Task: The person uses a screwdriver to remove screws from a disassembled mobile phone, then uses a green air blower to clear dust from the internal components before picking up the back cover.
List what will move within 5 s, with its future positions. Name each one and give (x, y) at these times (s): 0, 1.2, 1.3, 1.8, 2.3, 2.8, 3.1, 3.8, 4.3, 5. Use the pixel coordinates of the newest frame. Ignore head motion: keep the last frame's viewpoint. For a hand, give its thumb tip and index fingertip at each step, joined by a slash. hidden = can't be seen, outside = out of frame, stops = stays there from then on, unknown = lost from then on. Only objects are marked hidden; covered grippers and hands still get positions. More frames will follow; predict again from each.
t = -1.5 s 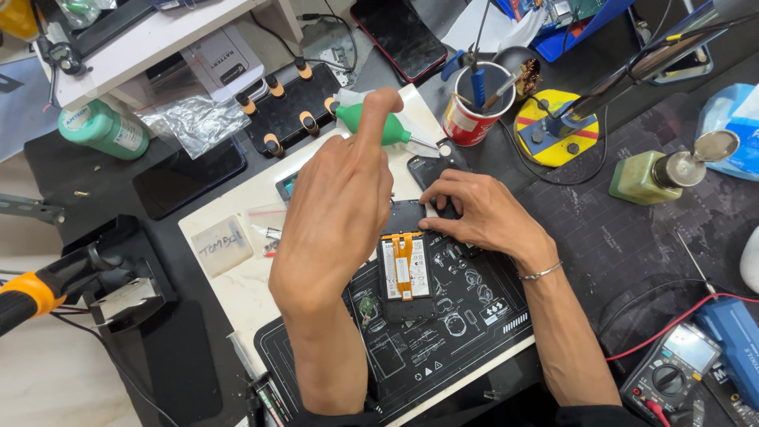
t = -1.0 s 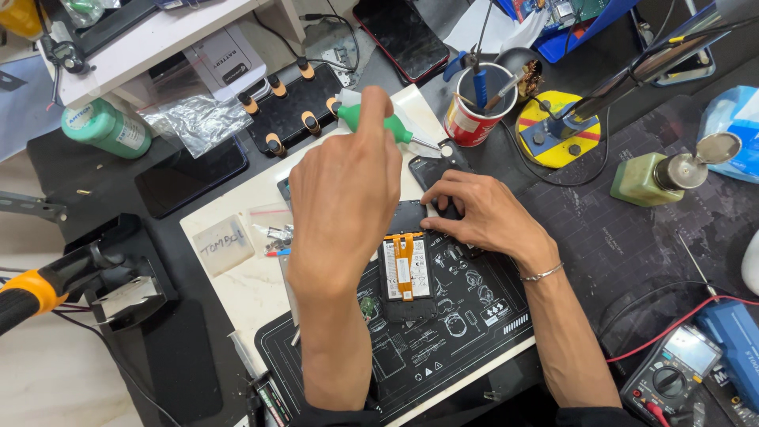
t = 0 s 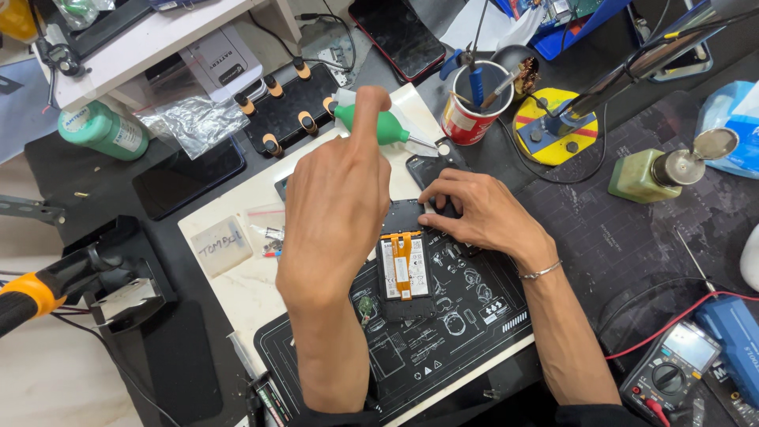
thin precision screwdriver with dark handle: hidden hidden hidden (376, 183) (377, 184) (318, 177) (354, 185) (425, 200) (407, 193) (411, 188)
left hand: (370, 153)/(374, 105) (388, 159)/(401, 100) (379, 158)/(380, 110) (367, 154)/(374, 113) (364, 152)/(366, 119) (314, 151)/(313, 134) (341, 153)/(340, 139) (419, 180)/(420, 163) (402, 170)/(397, 152) (403, 168)/(399, 149)
right hand: (422, 222)/(426, 202) (422, 221)/(426, 202) (422, 221)/(426, 202) (422, 221)/(425, 204) (423, 218)/(425, 202) (432, 213)/(428, 200) (457, 199)/(449, 189) (464, 195)/(460, 184) (452, 219)/(449, 202) (445, 218)/(446, 205)

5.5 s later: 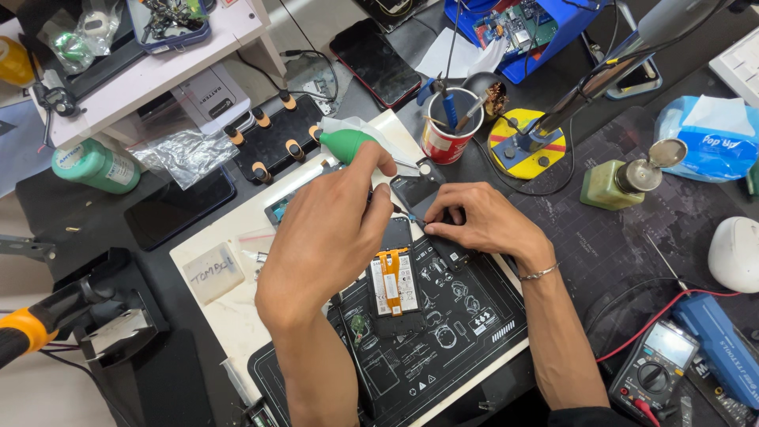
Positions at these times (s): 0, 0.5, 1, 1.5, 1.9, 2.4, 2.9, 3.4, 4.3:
thin precision screwdriver with dark handle: (393, 206) (392, 207) (390, 209) (377, 205) (373, 201) (368, 196) (362, 194) (373, 204) hidden
left hand: (384, 188)/(380, 171) (384, 189)/(379, 172) (381, 187)/(375, 170) (373, 177)/(368, 172) (371, 177)/(363, 170) (374, 169)/(360, 174) (372, 168)/(355, 176) (365, 176)/(358, 172) (366, 171)/(360, 155)
right hand: (428, 233)/(430, 221) (427, 232)/(428, 221) (427, 233)/(429, 219) (426, 228)/(426, 217) (423, 226)/(421, 218) (419, 230)/(413, 212) (420, 229)/(414, 210) (421, 228)/(415, 209) (412, 245)/(406, 218)

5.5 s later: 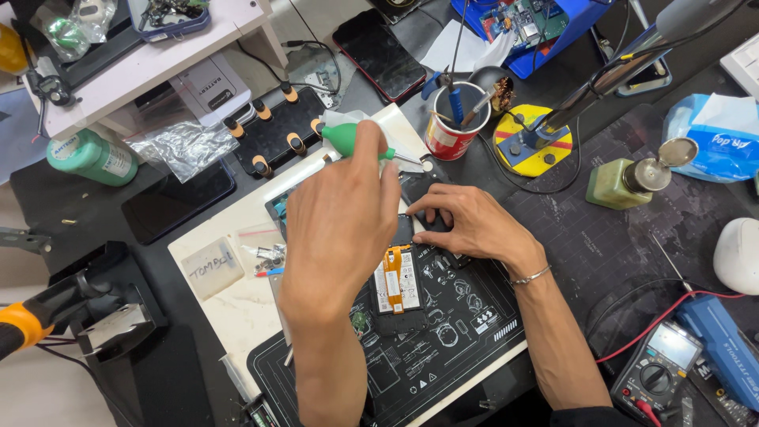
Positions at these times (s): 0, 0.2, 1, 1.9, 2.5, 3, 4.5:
left hand: (387, 170)/(374, 152) (382, 173)/(376, 140) (390, 173)/(378, 150) (390, 171)/(379, 142) (390, 172)/(386, 121) (393, 175)/(391, 122) (387, 171)/(383, 117)

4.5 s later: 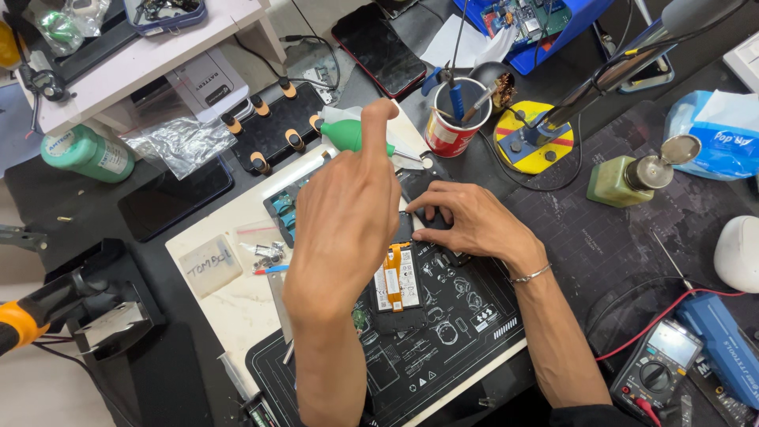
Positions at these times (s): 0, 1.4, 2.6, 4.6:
left hand: (387, 168)/(383, 114) (395, 168)/(390, 110) (384, 161)/(377, 115) (343, 155)/(333, 137)

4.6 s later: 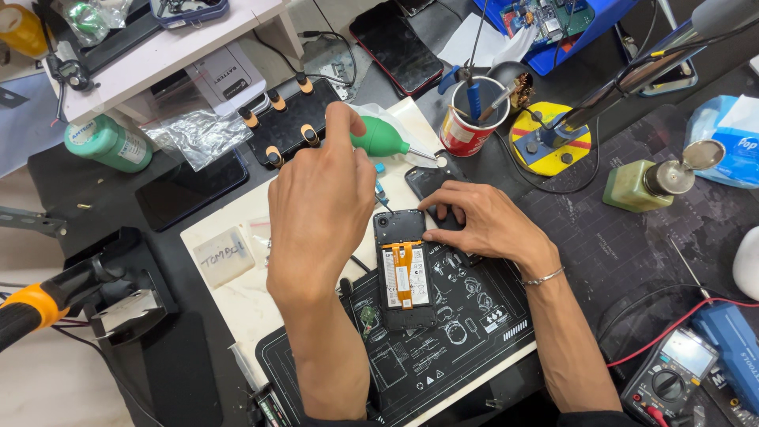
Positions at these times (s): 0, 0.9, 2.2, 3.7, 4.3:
thin precision screwdriver with dark handle: (377, 190) (377, 186) (381, 195) (355, 196) (354, 195)
left hand: (358, 151)/(350, 133) (372, 145)/(361, 151) (372, 155)/(373, 116) (337, 155)/(333, 139) (339, 150)/(333, 139)

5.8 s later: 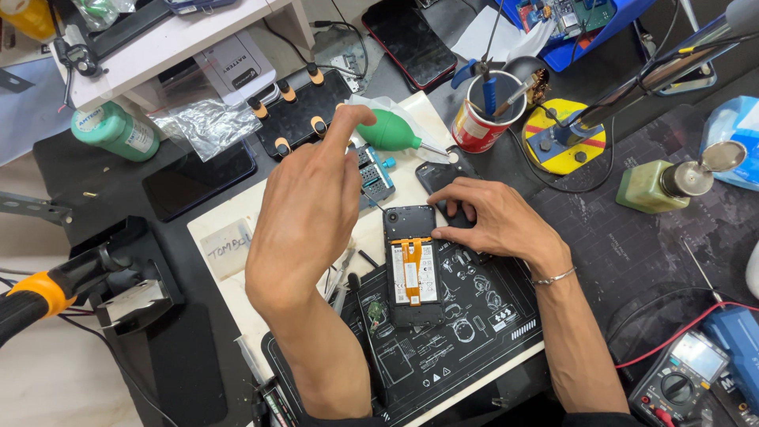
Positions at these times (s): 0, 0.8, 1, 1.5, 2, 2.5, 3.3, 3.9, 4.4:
thin precision screwdriver with dark handle: (362, 192) (354, 200) (357, 210) (362, 210) (369, 221) hidden hidden (376, 196) (358, 193)
left hand: (354, 155)/(362, 123) (343, 162)/(340, 144) (348, 169)/(345, 160) (354, 168)/(351, 161) (366, 184)/(361, 167) (370, 184)/(372, 160) (389, 182)/(388, 165) (370, 179)/(366, 163) (343, 189)/(342, 176)
right hand: (433, 236)/(431, 203) (433, 235)/(430, 204) (433, 235)/(430, 204) (434, 235)/(430, 204) (433, 235)/(429, 203) (433, 235)/(430, 204) (435, 234)/(430, 203) (481, 192)/(488, 164) (490, 201)/(487, 178)

